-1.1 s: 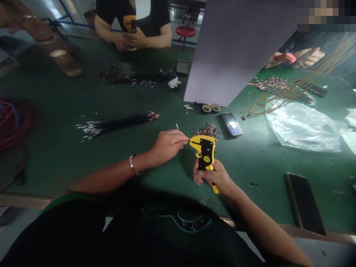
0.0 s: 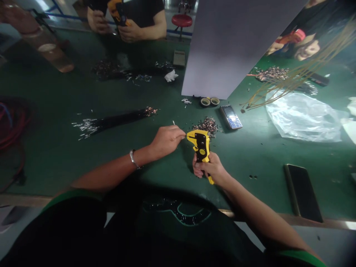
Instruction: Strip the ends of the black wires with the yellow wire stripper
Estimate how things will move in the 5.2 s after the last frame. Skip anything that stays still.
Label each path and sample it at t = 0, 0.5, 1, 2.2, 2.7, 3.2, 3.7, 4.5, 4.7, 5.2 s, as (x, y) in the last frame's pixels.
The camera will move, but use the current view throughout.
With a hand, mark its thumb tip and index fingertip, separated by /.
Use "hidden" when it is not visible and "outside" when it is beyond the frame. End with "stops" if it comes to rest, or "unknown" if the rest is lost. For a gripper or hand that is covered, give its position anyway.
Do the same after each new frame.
yellow and black wire stripper: (202, 149) (210, 144) (209, 145) (208, 147) (208, 148) (220, 143) (223, 141) (211, 149) (208, 151) (208, 155)
short black wire: (185, 135) (187, 133) (186, 132) (187, 132) (188, 135) (190, 153) (188, 153) (183, 136) (184, 136) (186, 137)
left hand: (184, 135)/(186, 138) (184, 133)/(186, 136) (185, 134)/(186, 136) (185, 134)/(188, 135) (184, 136)/(189, 139) (193, 155)/(192, 159) (187, 156)/(192, 156) (180, 137)/(181, 138) (180, 136)/(182, 137) (183, 137)/(183, 138)
right hand: (195, 165)/(198, 161) (199, 162)/(200, 156) (201, 164)/(197, 154) (203, 167)/(196, 155) (203, 169)/(196, 156) (207, 162)/(203, 152) (210, 161)/(204, 150) (202, 165)/(198, 154) (199, 167)/(195, 156) (198, 169)/(195, 161)

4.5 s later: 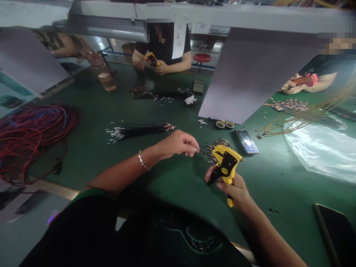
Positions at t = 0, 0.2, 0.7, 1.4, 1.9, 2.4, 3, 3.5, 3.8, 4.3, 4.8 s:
yellow and black wire stripper: (226, 168) (223, 169) (223, 173) stops
right hand: (216, 183)/(212, 171) (213, 184)/(209, 173) (212, 185)/(209, 177) (210, 186)/(208, 182) stops

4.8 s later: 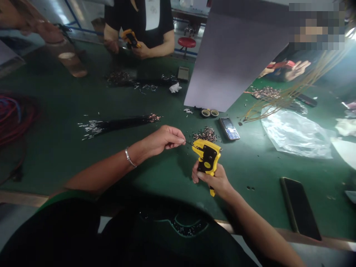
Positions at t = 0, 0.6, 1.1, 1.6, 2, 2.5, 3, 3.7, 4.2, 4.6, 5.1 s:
yellow and black wire stripper: (208, 162) (208, 164) (208, 164) (207, 162) (207, 161) (209, 159) (213, 154) (210, 160) (209, 165) (208, 168) (209, 169)
right hand: (197, 174)/(196, 170) (197, 173)/(197, 170) (196, 173)/(199, 172) (196, 170)/(200, 172) (196, 168)/(200, 173) (197, 166)/(198, 169) (203, 170)/(197, 156) (198, 167)/(194, 158) (196, 173)/(192, 168) (194, 177)/(191, 173) (193, 177)/(193, 176)

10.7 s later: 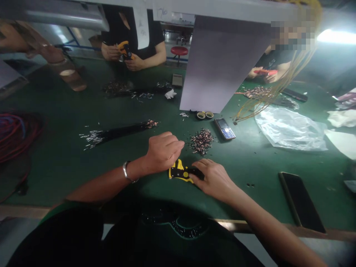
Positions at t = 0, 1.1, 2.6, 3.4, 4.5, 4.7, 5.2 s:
yellow and black wire stripper: (185, 174) (191, 176) (193, 165) (199, 152) (196, 160) (193, 162) (191, 162)
short black wire: hidden (192, 154) (177, 137) (186, 150) hidden hidden hidden
left hand: (179, 147)/(181, 151) (187, 158)/(185, 166) (177, 136)/(176, 138) (185, 150)/(185, 152) (190, 161)/(192, 161) stops
right hand: (192, 174)/(192, 168) (198, 154)/(194, 157) (198, 173)/(196, 164) (202, 169)/(190, 154) (194, 172)/(193, 168) (193, 173)/(192, 164) (194, 174)/(192, 163)

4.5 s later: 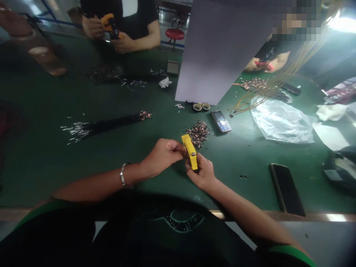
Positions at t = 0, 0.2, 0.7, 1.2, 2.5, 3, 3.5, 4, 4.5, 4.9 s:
yellow and black wire stripper: (191, 154) (189, 156) (187, 156) (187, 153) (197, 149) (195, 149) (194, 149) (195, 148) (204, 142) (203, 141)
short black wire: hidden hidden hidden hidden (188, 149) (187, 148) (186, 149) (187, 149) (184, 145) (181, 141)
left hand: (186, 156)/(188, 156) (186, 157)/(186, 157) (187, 158)/(187, 157) (186, 157)/(186, 155) (188, 151)/(187, 157) (187, 151)/(188, 155) (185, 150)/(186, 155) (185, 150)/(186, 155) (177, 142)/(179, 145) (184, 141)/(181, 143)
right hand: (189, 167)/(188, 162) (188, 167)/(187, 158) (189, 169)/(188, 158) (189, 166)/(188, 158) (189, 159)/(191, 162) (189, 160)/(191, 159) (189, 161)/(189, 158) (190, 161)/(189, 157) (196, 156)/(197, 153) (197, 155)/(197, 151)

